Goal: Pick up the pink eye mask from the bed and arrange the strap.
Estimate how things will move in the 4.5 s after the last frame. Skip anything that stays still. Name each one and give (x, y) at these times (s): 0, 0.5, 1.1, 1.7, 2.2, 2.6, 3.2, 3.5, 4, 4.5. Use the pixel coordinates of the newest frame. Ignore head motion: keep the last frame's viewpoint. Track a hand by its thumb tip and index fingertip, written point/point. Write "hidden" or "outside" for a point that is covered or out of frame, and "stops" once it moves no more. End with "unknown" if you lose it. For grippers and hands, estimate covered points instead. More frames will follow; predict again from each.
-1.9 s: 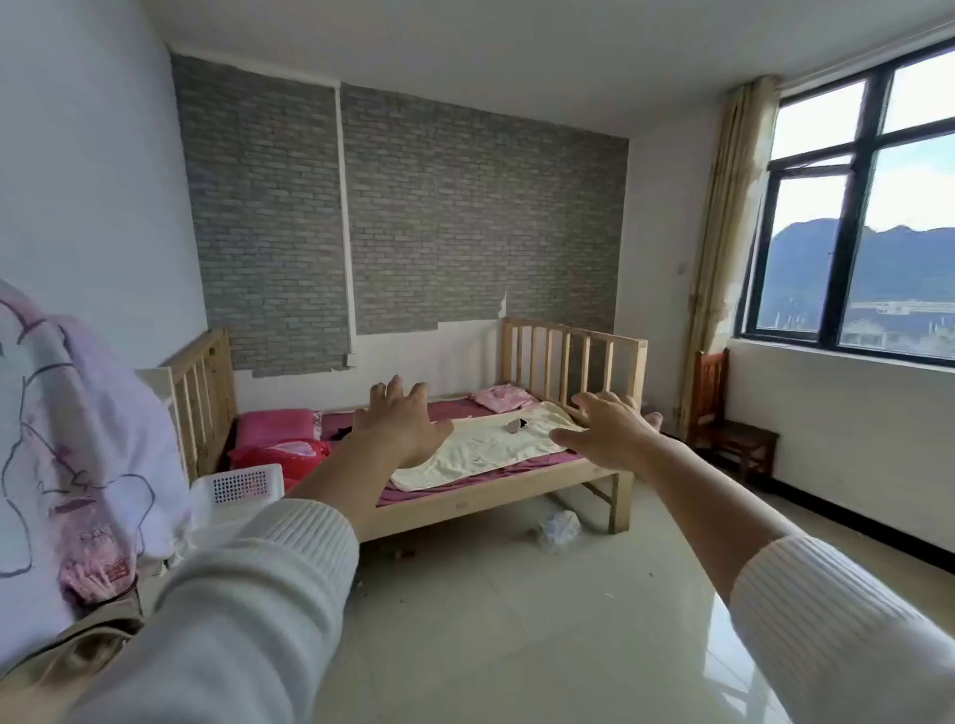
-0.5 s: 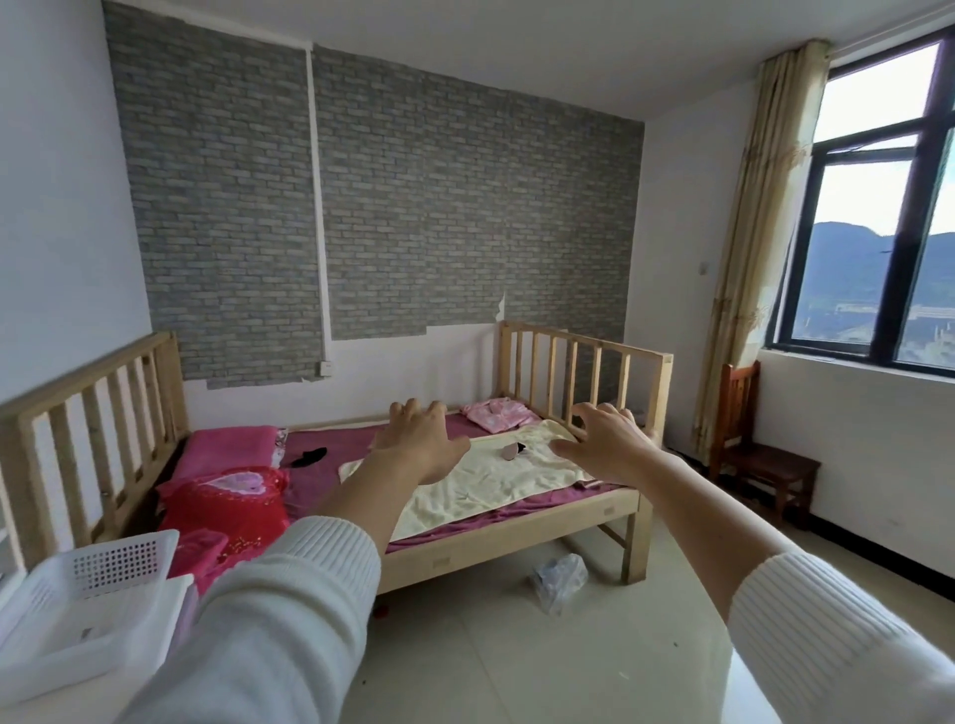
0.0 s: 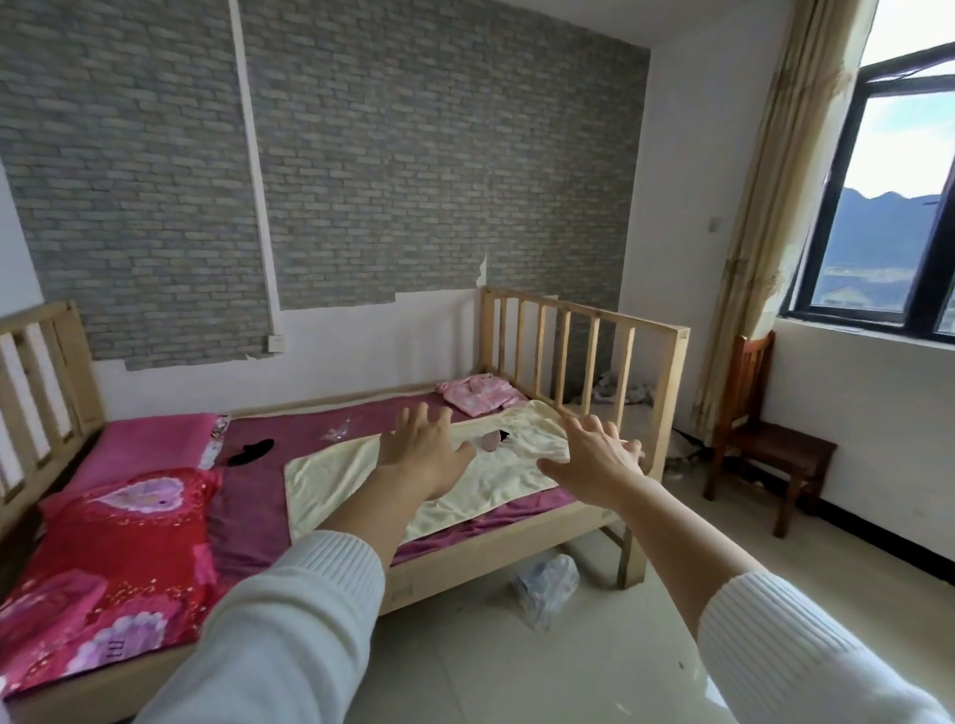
pink eye mask: (489, 440) (489, 440) (489, 440) (489, 440) (494, 439) (501, 416) (486, 378) (477, 372) (482, 368) (482, 359)
left hand: (474, 444)/(447, 414) (489, 363)/(479, 348) (504, 385)/(495, 381) (498, 435)/(493, 435) (494, 443)/(490, 433) (497, 407)/(498, 410) (480, 371)/(479, 378) (471, 370)/(469, 375) (480, 371)/(476, 366) (479, 366)/(474, 362)
right hand: (534, 461)/(557, 417) (526, 371)/(541, 347) (535, 388)/(543, 377) (518, 429)/(522, 425) (503, 434)/(499, 436) (500, 410)/(505, 414) (500, 378)/(500, 383) (497, 371)/(501, 373) (507, 352)/(500, 351) (497, 340)/(493, 338)

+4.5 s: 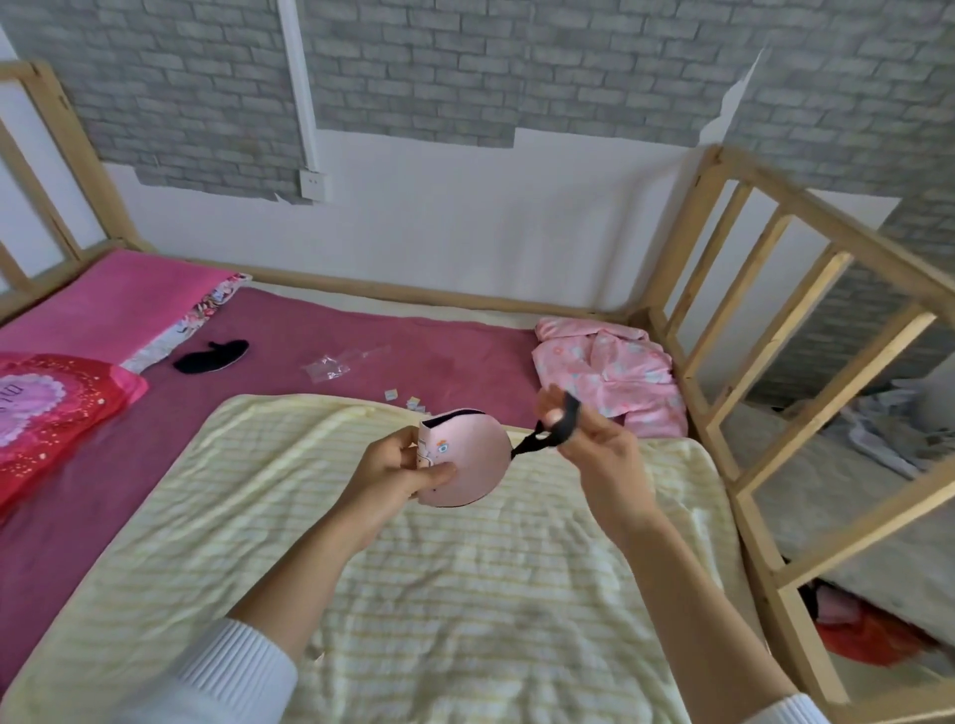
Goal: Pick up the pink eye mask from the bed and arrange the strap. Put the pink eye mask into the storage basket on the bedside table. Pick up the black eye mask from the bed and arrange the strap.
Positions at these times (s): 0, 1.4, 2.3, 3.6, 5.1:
pink eye mask: (466, 458) outside outside outside outside
left hand: (454, 471)/(450, 446) outside outside outside (98, 417)/(96, 390)
right hand: (540, 421)/(537, 401) outside outside outside (190, 376)/(207, 359)

